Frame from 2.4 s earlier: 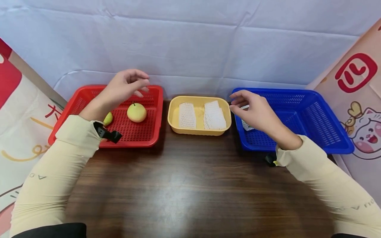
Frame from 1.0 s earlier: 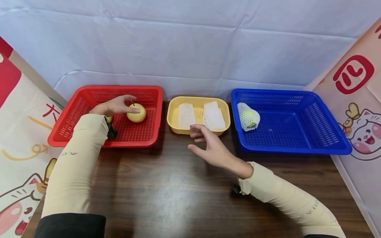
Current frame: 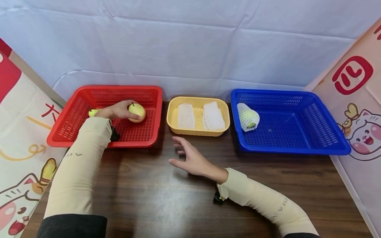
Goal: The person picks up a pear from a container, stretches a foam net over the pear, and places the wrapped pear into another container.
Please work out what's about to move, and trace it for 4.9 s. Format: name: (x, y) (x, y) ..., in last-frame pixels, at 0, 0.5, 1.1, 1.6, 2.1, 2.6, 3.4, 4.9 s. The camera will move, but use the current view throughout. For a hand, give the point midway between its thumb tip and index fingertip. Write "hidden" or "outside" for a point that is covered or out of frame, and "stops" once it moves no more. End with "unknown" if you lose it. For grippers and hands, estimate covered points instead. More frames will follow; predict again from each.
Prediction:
round yellow pear: (136, 113) (134, 111) (130, 108) (131, 110) (139, 125) (156, 136) (169, 146) (202, 163)
left hand: (145, 112) (140, 110) (135, 107) (138, 110) (143, 124) (160, 134) (171, 145) (205, 161)
right hand: (175, 148) (176, 146) (176, 137) (173, 129) (170, 128) (171, 127) (176, 145) (209, 162)

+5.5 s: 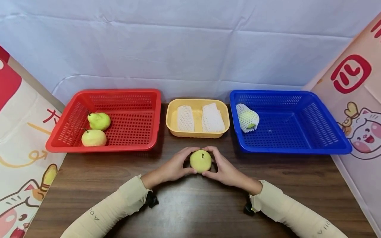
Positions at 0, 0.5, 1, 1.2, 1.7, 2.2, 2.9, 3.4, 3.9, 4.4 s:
left hand: (203, 160) (202, 158) (202, 158) (202, 158) (199, 155) (193, 133) (189, 102) (190, 109) (190, 118) (186, 115)

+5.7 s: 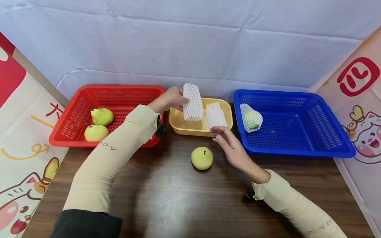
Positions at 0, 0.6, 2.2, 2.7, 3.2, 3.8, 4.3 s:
white foam net sleeve: (192, 102) (206, 101) (228, 132) (231, 129) (216, 134) (207, 151) (205, 156)
left hand: (192, 101) (204, 103) (218, 126) (213, 121) (209, 120) (200, 135) (200, 141)
right hand: (219, 132) (219, 122) unknown

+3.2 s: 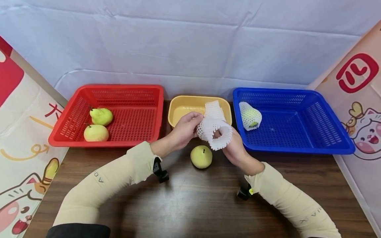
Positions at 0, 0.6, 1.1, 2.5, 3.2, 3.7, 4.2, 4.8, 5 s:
white foam net sleeve: (214, 132) (206, 149) (204, 154) (202, 153) (202, 152) (202, 153) (201, 157) stops
left hand: (208, 118) (199, 134) (199, 140) (195, 142) (201, 151) (202, 157) (202, 159) (204, 156) (204, 157)
right hand: (220, 127) (215, 139) (216, 144) (217, 145) (211, 152) (210, 157) stops

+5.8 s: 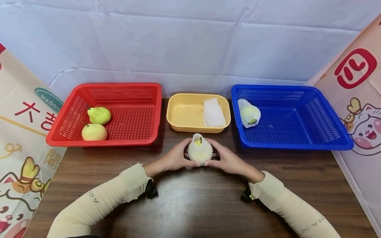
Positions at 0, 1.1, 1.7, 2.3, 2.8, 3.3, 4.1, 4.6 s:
round yellow pear: (200, 151) (202, 143) (202, 142) (202, 142) (203, 142) (205, 142) (236, 124) (260, 104)
white foam net sleeve: (200, 151) (202, 143) (202, 143) (202, 144) (202, 145) (204, 145) (234, 127) (259, 107)
left hand: (202, 152) (203, 145) (203, 144) (204, 143) (203, 144) (204, 142) (216, 124) (239, 130)
right hand: (208, 150) (211, 143) (211, 141) (210, 141) (209, 141) (210, 140) (241, 119) (266, 100)

